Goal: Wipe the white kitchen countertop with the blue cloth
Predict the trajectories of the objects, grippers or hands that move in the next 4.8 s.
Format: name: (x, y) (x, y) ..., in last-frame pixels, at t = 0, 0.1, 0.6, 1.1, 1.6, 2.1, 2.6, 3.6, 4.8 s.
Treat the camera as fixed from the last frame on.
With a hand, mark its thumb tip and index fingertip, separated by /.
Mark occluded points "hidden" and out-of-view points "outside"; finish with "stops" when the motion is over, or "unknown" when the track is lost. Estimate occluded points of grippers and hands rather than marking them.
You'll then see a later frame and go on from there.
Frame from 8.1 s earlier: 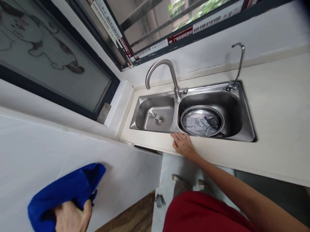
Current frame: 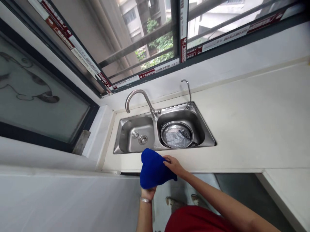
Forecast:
blue cloth: (155, 169) (153, 169) (152, 166) (158, 163) (189, 162) (160, 160) (168, 163) (266, 146) (216, 108)
left hand: (142, 177)/(150, 173) (136, 177)/(145, 173) (135, 163)/(137, 162) (131, 161)/(128, 156) (133, 159)/(130, 154) (134, 158)/(130, 153) (136, 155)/(130, 152) (156, 148)/(147, 146) (154, 148)/(148, 147)
right hand: (163, 162)/(160, 159) (161, 163)/(158, 158) (163, 155)/(160, 153) (148, 164)/(141, 156) (174, 164)/(166, 156) (149, 163)/(143, 154) (156, 168)/(151, 160) (249, 148)/(236, 136) (203, 107)/(201, 101)

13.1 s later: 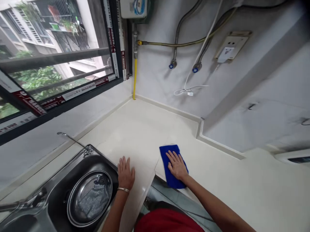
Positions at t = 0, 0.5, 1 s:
blue cloth: (174, 166) (179, 172) (166, 150)
left hand: (131, 168)/(128, 159) (133, 161)/(128, 154) (132, 160)/(127, 154)
right hand: (170, 164)/(167, 154) (173, 167)/(177, 158) (162, 146)/(164, 139)

